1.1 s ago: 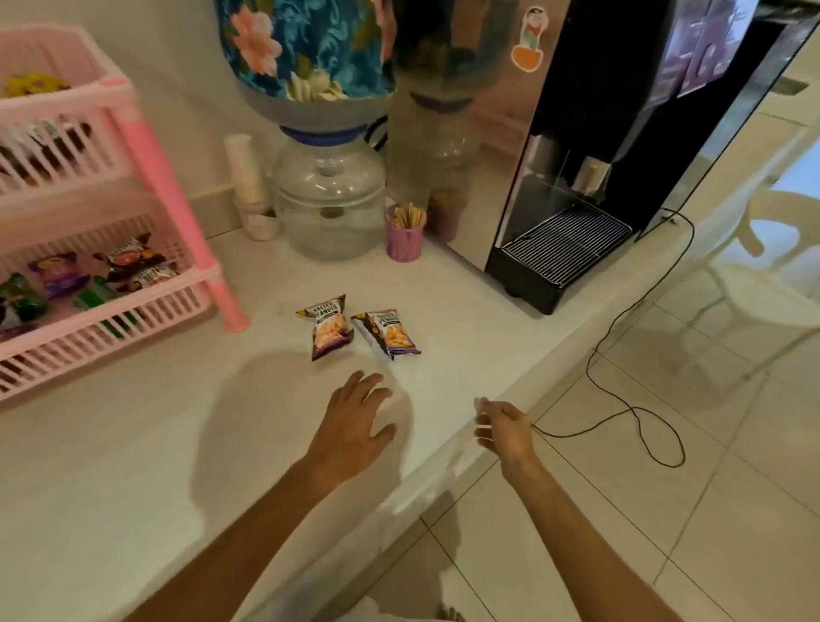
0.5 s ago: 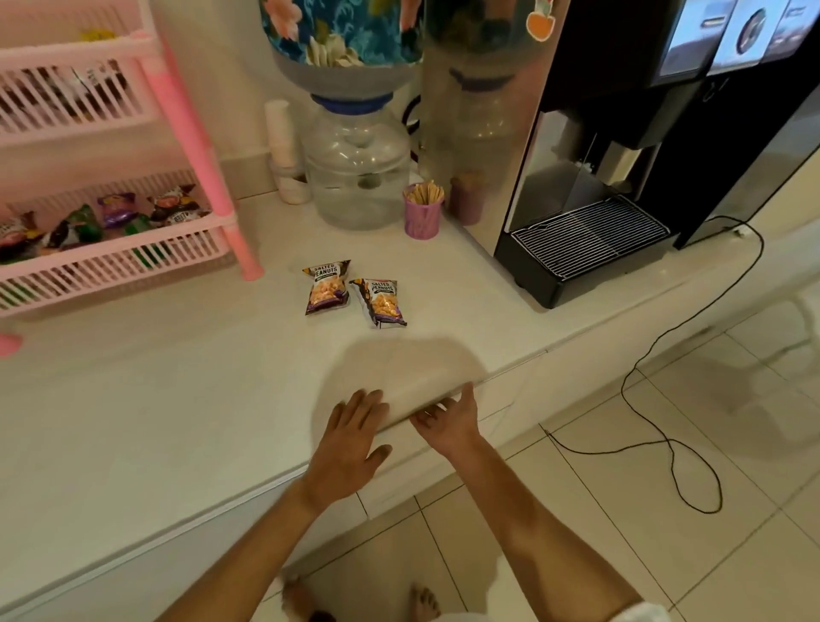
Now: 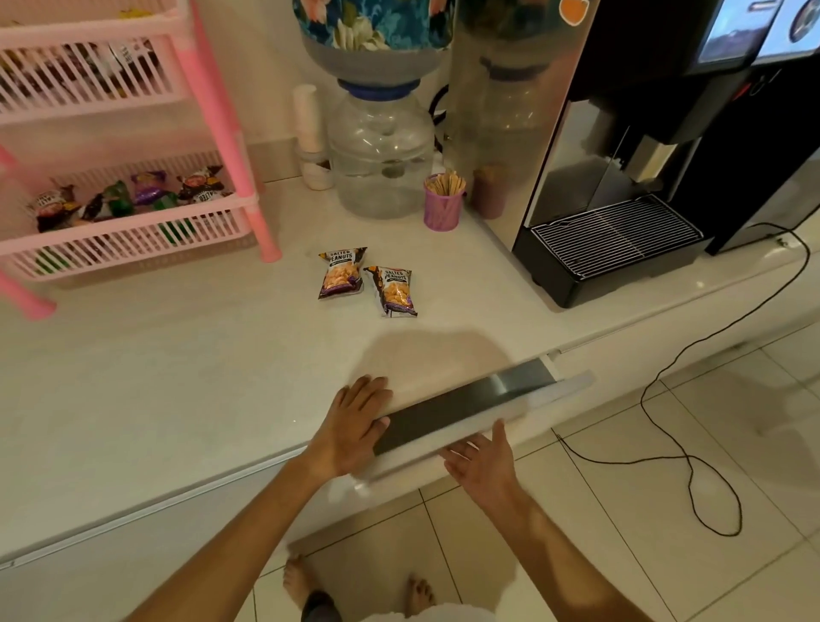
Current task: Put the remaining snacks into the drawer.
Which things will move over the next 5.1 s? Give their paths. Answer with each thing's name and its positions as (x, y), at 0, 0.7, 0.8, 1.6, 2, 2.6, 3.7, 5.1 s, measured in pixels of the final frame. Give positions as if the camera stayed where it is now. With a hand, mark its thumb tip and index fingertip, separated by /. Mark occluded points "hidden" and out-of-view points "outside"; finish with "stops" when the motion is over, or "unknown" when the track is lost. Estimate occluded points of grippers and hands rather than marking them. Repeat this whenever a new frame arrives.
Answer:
white drawer: (471, 421) (480, 455) (480, 455) (480, 455) (480, 455) (480, 455) (489, 447) (435, 424)
salted peanuts packet: (341, 273) (341, 273) (344, 270) (386, 340) (418, 413) (436, 451) (419, 452) hidden
salted peanuts packet: (393, 291) (393, 291) (393, 291) (441, 370) (463, 446) (448, 432) (448, 432) hidden
left hand: (383, 413)/(389, 388) (349, 328)/(339, 294) (347, 309)/(333, 274) (381, 355)/(379, 318) (411, 436)/(411, 387) (438, 471)/(427, 436) (444, 533)/(422, 425) (270, 367)/(242, 343)
right hand: (494, 419)/(452, 433) (482, 395)/(497, 427) (449, 332)/(461, 354) (441, 372)/(438, 365) (451, 448)/(461, 449) (470, 433)/(489, 436) (452, 487)/(454, 473) (388, 476)/(380, 428)

